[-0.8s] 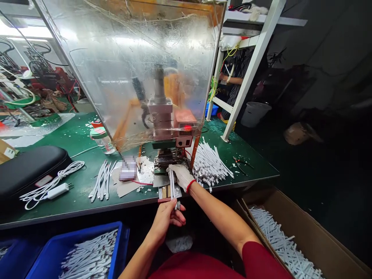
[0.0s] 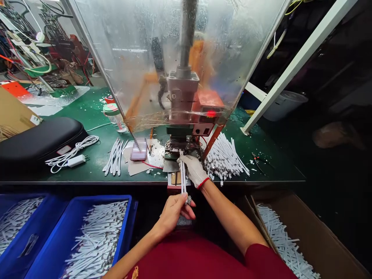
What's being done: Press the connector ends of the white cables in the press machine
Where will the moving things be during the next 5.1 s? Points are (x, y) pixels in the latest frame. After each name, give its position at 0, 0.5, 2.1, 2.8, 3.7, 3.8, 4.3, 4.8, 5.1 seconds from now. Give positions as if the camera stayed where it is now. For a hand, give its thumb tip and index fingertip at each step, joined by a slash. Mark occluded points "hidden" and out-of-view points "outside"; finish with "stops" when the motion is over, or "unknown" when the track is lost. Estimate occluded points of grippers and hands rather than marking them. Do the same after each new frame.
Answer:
pair of short white cables: (183, 179) (191, 216) (106, 157) hidden hidden hidden hidden hidden hidden
pair of short white cables: hidden hidden hidden (235, 142) (193, 187) (192, 188) (170, 186) (150, 189) (152, 184)
yellow and black hand tool: hidden (192, 169) (192, 169) (192, 169) (192, 169) (192, 169) (189, 168) (208, 154) (205, 151)
left hand: (188, 192)/(195, 206) (180, 236)/(180, 250) (106, 171)/(105, 176) (142, 208)/(144, 201) (182, 210)/(182, 214) (182, 212)/(181, 215) (170, 217)/(175, 218) (154, 212)/(159, 212) (155, 211)/(161, 211)
right hand: (181, 155)/(179, 161) (227, 135)/(220, 146) (236, 152)/(239, 158) (232, 142)/(233, 144) (186, 188)/(187, 191) (185, 189)/(185, 192) (190, 175)/(189, 167) (208, 159)/(208, 152) (206, 154)/(206, 148)

